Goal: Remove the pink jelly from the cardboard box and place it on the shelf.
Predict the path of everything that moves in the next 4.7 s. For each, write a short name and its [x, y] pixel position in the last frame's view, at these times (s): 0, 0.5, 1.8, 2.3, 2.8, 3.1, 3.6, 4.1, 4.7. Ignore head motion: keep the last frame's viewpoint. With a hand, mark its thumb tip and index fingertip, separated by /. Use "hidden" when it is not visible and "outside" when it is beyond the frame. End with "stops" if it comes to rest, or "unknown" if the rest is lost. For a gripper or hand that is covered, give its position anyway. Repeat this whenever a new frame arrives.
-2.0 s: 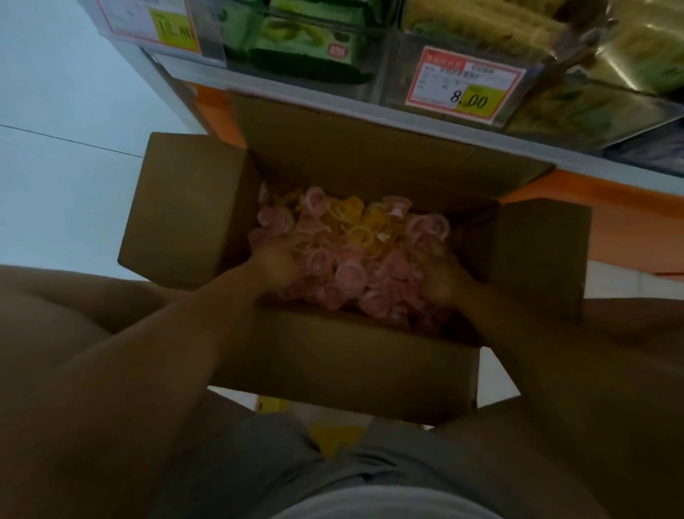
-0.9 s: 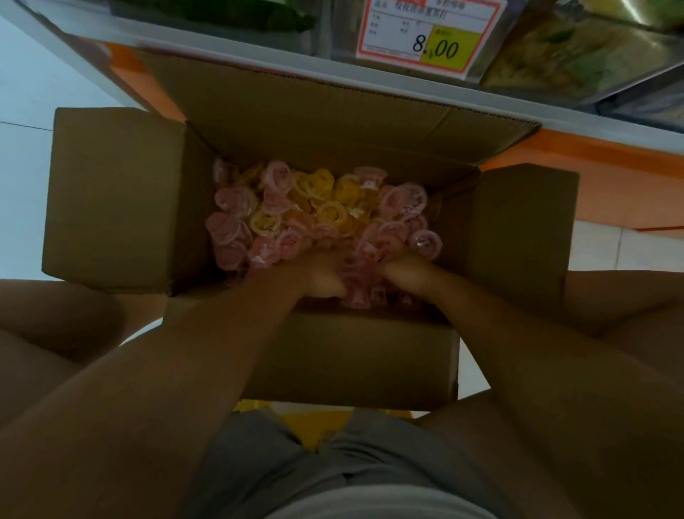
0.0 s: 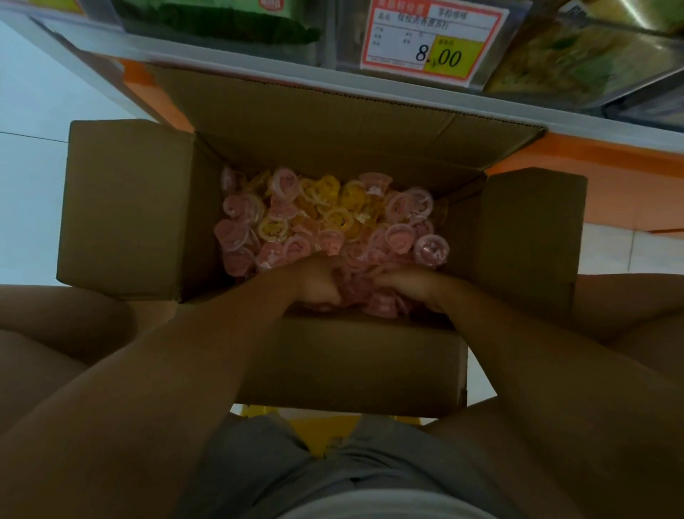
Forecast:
handful of pink jelly cups: hidden hidden [326, 277] [315, 266] [299, 225] hidden hidden hidden hidden
handful of pink jelly cups: hidden hidden [353, 287] [359, 276] [356, 252] [309, 27] hidden hidden hidden
left hand: [341, 303]/[351, 279] [355, 298]/[346, 281] [317, 279]/[313, 281] [323, 259]/[322, 258] [316, 230]/[315, 219] unknown
right hand: [370, 280]/[363, 277] [353, 293]/[349, 286] [328, 280]/[337, 278] [343, 251]/[330, 256] [350, 236]/[319, 226] unknown

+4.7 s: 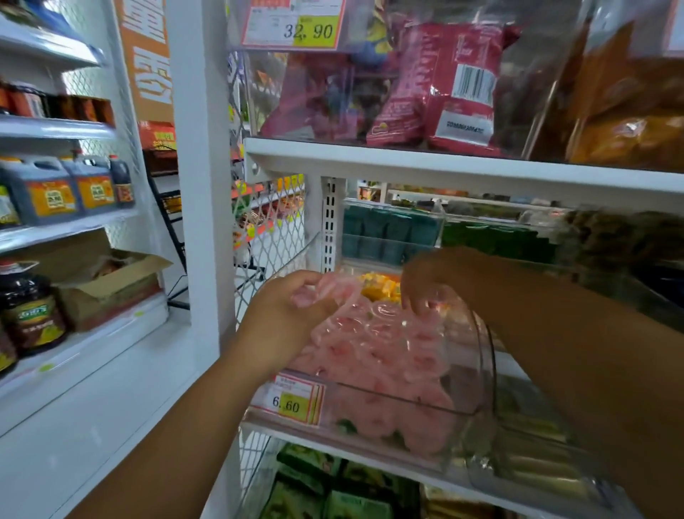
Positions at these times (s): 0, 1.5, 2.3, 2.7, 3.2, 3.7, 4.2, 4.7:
handful of pink jelly cups: [329, 292] [331, 301] [333, 291] [322, 303] [320, 306] [317, 305] [319, 302] [325, 296]
left hand: [338, 291]/[334, 280] [351, 303]/[329, 307] [345, 294]/[328, 312] [332, 317]/[332, 291] [328, 317]/[331, 290] [321, 324]/[332, 299] [335, 320]/[329, 298] [350, 322]/[322, 253]
right hand: [420, 314]/[411, 305] [332, 286]/[349, 290] [354, 294]/[337, 288] [374, 283]/[376, 282] [369, 288]/[378, 284] [357, 289]/[375, 289] [354, 278]/[364, 283] [340, 282]/[341, 290]

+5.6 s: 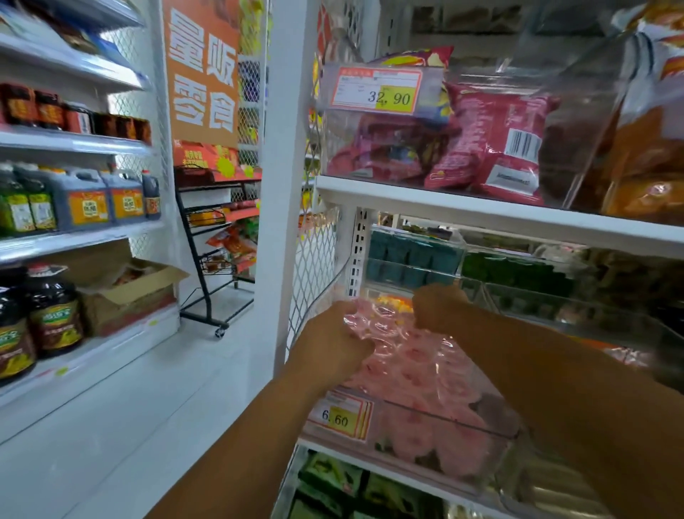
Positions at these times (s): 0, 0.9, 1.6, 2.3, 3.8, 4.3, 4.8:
handful of pink jelly cups: [359, 322] [356, 339] hidden hidden hidden hidden hidden
left hand: [375, 338]/[371, 306] [342, 294]/[346, 299] [394, 383]/[402, 351] [396, 385]/[400, 356] outside outside outside
right hand: [423, 319]/[426, 315] [366, 356]/[364, 340] [456, 296]/[462, 299] [456, 332]/[429, 311] outside outside outside

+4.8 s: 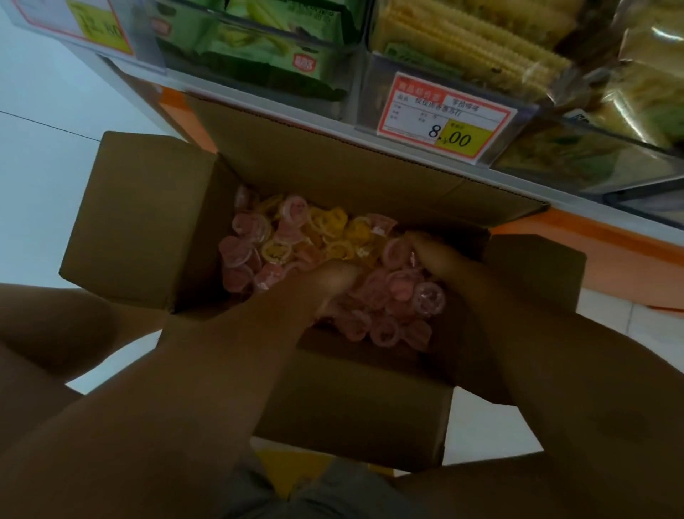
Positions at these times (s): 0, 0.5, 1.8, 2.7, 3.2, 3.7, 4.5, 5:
handful of pink jelly cups: hidden hidden [343, 293] [299, 268] [241, 192] hidden hidden hidden
handful of pink jelly cups: hidden hidden [367, 322] [349, 316] [319, 282] hidden hidden hidden
left hand: [374, 272]/[381, 283] [372, 254]/[380, 279] [359, 309]/[356, 275] [336, 301]/[332, 266] [315, 229]/[290, 201] unknown
right hand: [399, 236]/[399, 238] [385, 253]/[375, 265] [352, 336]/[354, 292] [346, 284]/[338, 263] [294, 218]/[291, 194] unknown

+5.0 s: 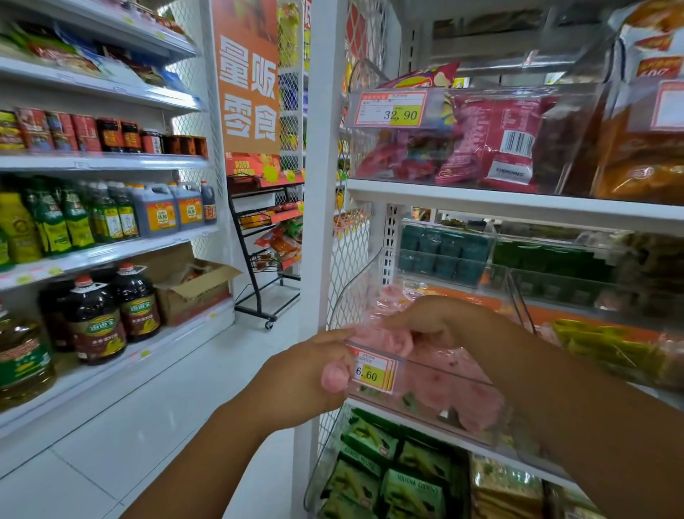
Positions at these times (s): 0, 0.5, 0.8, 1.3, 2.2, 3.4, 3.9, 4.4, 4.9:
handful of pink jelly cups: [336, 376] [336, 371] [337, 366] [358, 333] [446, 335] [485, 341] [478, 364] hidden hidden
handful of pink jelly cups: [383, 336] [381, 337] [380, 339] [386, 340] [397, 343] hidden hidden hidden hidden
left hand: [346, 396]/[351, 380] [346, 395]/[358, 377] [352, 396]/[361, 367] [389, 349]/[375, 327] [389, 375]/[397, 344] [431, 344]/[446, 322] [429, 366]/[444, 345] outside outside
right hand: [375, 325]/[393, 341] [398, 341]/[386, 333] [387, 345]/[378, 332] [362, 333]/[368, 327] [455, 349]/[432, 334] [482, 328]/[468, 323] [477, 354]/[457, 347] outside outside

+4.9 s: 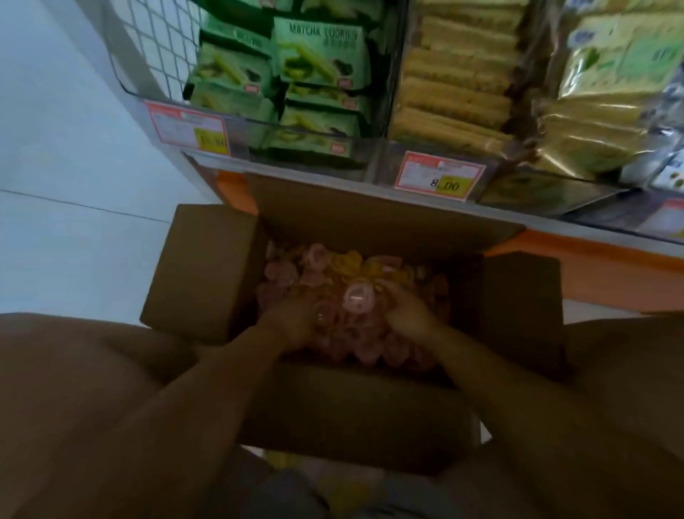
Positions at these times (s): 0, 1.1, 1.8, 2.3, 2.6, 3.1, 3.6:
handful of pink jelly cups: hidden hidden [334, 318] [338, 320] [333, 294] [291, 247] [278, 211]
handful of pink jelly cups: hidden hidden [371, 319] [367, 333] [371, 305] [383, 249] [393, 220]
left hand: [334, 349]/[323, 300] [327, 326]/[334, 305] [339, 326]/[335, 314] [355, 341]/[352, 312] [338, 288]/[340, 276] [336, 239]/[325, 224] [357, 210]/[320, 140]
right hand: [381, 304]/[379, 284] [346, 346]/[346, 320] [357, 314]/[362, 313] [354, 325]/[350, 312] [354, 289]/[350, 297] [371, 224]/[361, 218] [382, 194]/[370, 157]

